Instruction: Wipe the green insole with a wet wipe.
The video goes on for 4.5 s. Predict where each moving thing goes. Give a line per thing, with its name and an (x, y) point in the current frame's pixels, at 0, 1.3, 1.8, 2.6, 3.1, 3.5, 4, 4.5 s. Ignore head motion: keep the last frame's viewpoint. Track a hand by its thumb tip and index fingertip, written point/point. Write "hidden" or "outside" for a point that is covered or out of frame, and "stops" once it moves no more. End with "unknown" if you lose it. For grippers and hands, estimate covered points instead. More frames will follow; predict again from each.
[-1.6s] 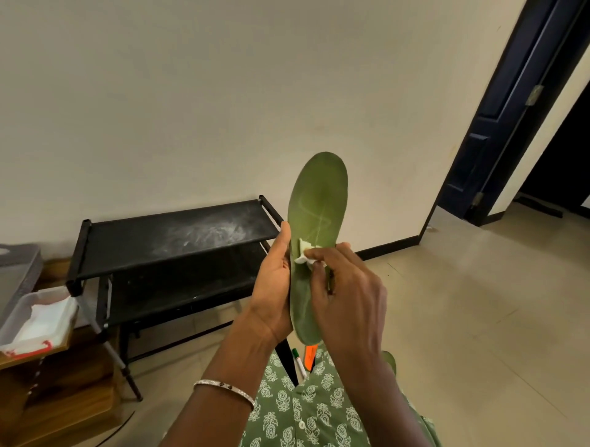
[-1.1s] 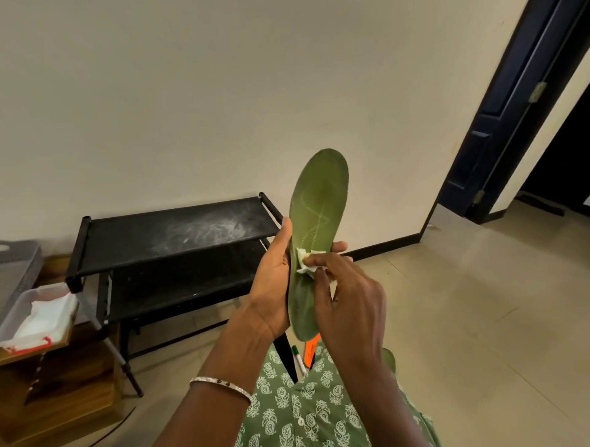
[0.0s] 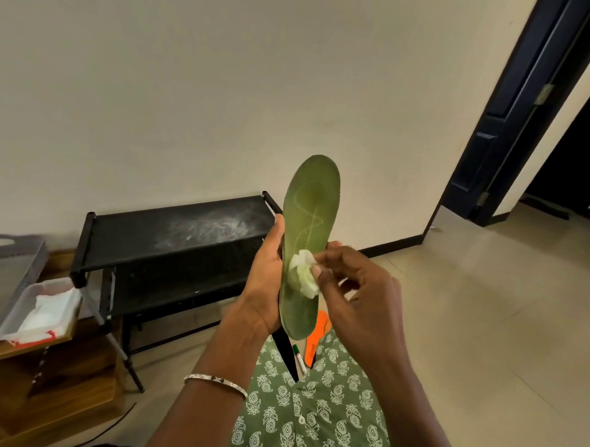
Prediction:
green insole: (306, 244) (320, 249) (316, 252) (314, 255) (311, 253) (311, 258) (312, 256) (312, 253)
crumpled white wet wipe: (303, 273) (319, 263) (319, 258) (314, 268) (308, 269) (318, 254) (319, 256) (316, 259)
left hand: (282, 215)/(331, 236) (296, 218)/(301, 226) (296, 226)/(315, 232) (294, 221)/(314, 232) (287, 218)/(306, 235) (291, 223)/(308, 237) (293, 220)/(306, 240) (288, 224)/(306, 240)
right hand: (315, 270)/(313, 259) (319, 273)/(321, 259) (319, 269)/(322, 260) (312, 275)/(319, 267) (304, 282)/(312, 270) (314, 264)/(323, 257) stops

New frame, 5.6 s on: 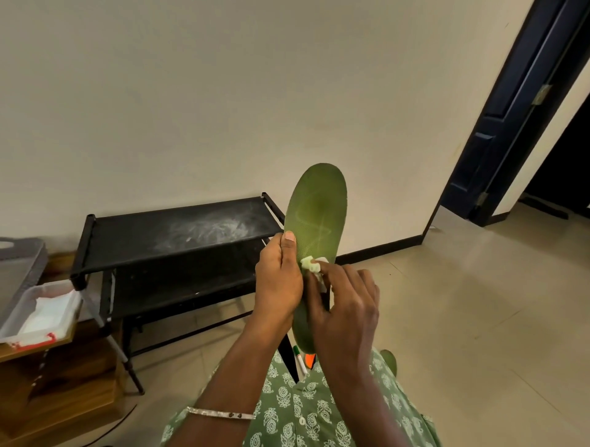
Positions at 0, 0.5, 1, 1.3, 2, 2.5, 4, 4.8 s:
green insole: (313, 254) (319, 257) (324, 261) (322, 258) (326, 263) (324, 263) (317, 261) (321, 268)
crumpled white wet wipe: (313, 265) (322, 264) (341, 259) (324, 265) (346, 259) (322, 263) (310, 270) (328, 251)
left hand: (288, 226)/(304, 247) (294, 229)/(309, 253) (305, 228)/(315, 251) (299, 233)/(314, 254) (308, 229)/(318, 251) (304, 232)/(314, 256) (296, 234)/(305, 260) (304, 237)/(312, 261)
right hand: (309, 275)/(318, 265) (319, 271)/(327, 266) (340, 267)/(347, 262) (324, 272)/(332, 267) (347, 266)/(354, 258) (324, 270)/(328, 261) (310, 277)/(311, 270) (328, 259)/(334, 253)

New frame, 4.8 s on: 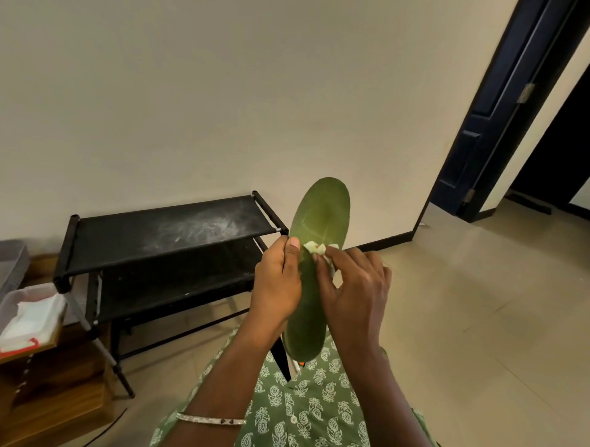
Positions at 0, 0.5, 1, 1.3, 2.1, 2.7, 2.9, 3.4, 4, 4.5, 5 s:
green insole: (312, 265) (307, 264) (306, 261) (309, 264) (314, 255) (312, 262) (309, 259) (308, 259) (302, 260) (301, 259) (297, 256)
crumpled white wet wipe: (318, 249) (309, 252) (311, 251) (314, 252) (296, 263) (318, 242) (303, 259) (301, 251) (298, 241) (301, 240) (289, 257)
left hand: (294, 235)/(303, 259) (290, 234)/(298, 258) (291, 228)/(301, 254) (294, 231)/(302, 257) (275, 218)/(323, 239) (290, 229)/(331, 238) (282, 225)/(329, 240) (286, 225)/(327, 238) (273, 215)/(320, 232) (277, 218)/(324, 233) (269, 217)/(319, 234)
right hand: (318, 256)/(324, 251) (319, 260)/(318, 252) (318, 269)/(311, 256) (324, 268)/(316, 255) (312, 277)/(300, 264) (334, 257)/(325, 236) (312, 272)/(305, 258) (309, 264)/(300, 251) (304, 259)/(305, 240) (306, 250)/(310, 239) (297, 268)/(298, 249)

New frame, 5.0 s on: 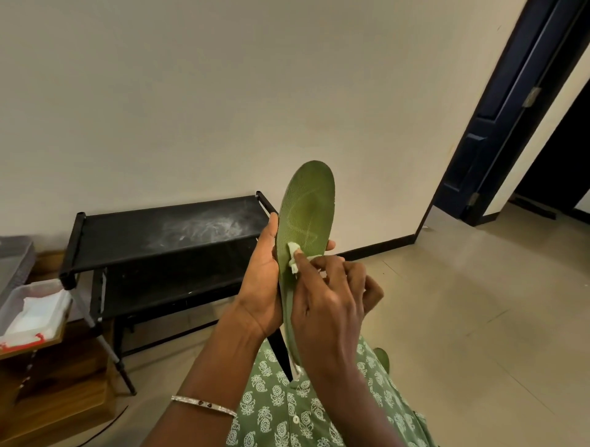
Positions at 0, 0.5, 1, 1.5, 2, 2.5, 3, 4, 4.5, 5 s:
green insole: (302, 256) (297, 255) (298, 262) (296, 263) (297, 263) (286, 262) (287, 264) (293, 252) stops
crumpled white wet wipe: (294, 257) (285, 264) (288, 274) (375, 236) (337, 260) (298, 300) (296, 275) (300, 270) (294, 270) (294, 270)
left hand: (275, 217)/(324, 235) (267, 216)/(318, 235) (269, 220)/(320, 241) (267, 218)/(319, 234) (268, 217)/(320, 237) (257, 220)/(313, 229) (258, 220)/(315, 228) (265, 214)/(321, 224) (268, 217)/(319, 230) (274, 217)/(324, 236)
right hand: (303, 269)/(304, 249) (293, 276)/(295, 258) (297, 286)/(294, 269) (375, 243)/(386, 233) (329, 275)/(341, 250) (297, 307)/(298, 292) (300, 289)/(301, 279) (303, 287)/(304, 275) (296, 288)/(295, 273) (294, 292)/(297, 268)

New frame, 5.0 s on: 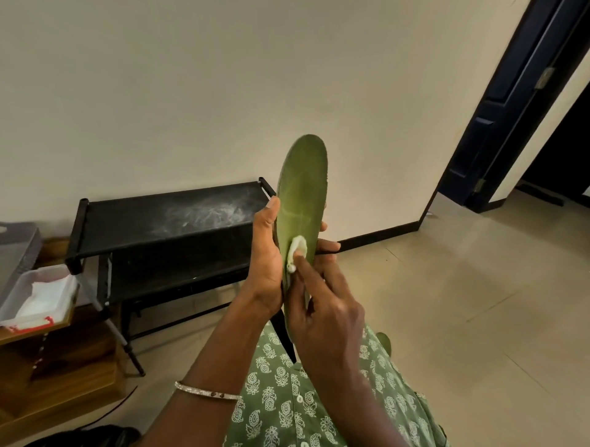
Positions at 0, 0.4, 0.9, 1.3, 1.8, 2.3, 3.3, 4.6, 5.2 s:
green insole: (299, 235) (303, 239) (303, 240) (298, 239) (303, 241) (303, 245) (302, 244) (302, 249) (303, 251)
crumpled white wet wipe: (297, 253) (312, 212) (312, 224) (297, 251) (309, 243) (317, 224) (308, 241) (315, 226) (317, 228)
left hand: (276, 198)/(327, 218) (288, 205)/(330, 216) (289, 203)/(330, 219) (280, 198)/(330, 222) (288, 203)/(331, 225) (290, 205)/(330, 216) (288, 202)/(327, 222) (293, 208)/(331, 223) (294, 208)/(329, 222)
right hand: (297, 274)/(300, 250) (316, 224)/(316, 208) (311, 237)/(315, 225) (294, 268)/(298, 253) (303, 251)/(309, 244) (317, 237)/(324, 228) (308, 248)/(313, 241) (315, 234)/(318, 227) (318, 236)/(324, 230)

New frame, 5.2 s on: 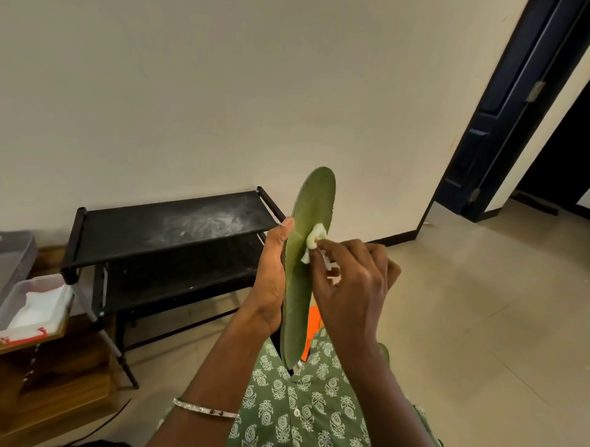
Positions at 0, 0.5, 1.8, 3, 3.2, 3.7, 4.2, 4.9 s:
crumpled white wet wipe: (315, 240) (302, 261) (306, 249) (292, 264) (309, 235) (305, 250) (291, 265) (294, 254)
right hand: (316, 248)/(321, 242) (302, 270)/(308, 262) (307, 256)/(311, 250) (293, 274)/(298, 266) (313, 244)/(316, 238) (309, 259)/(313, 252) (290, 282)/(295, 271) (296, 264)/(301, 255)

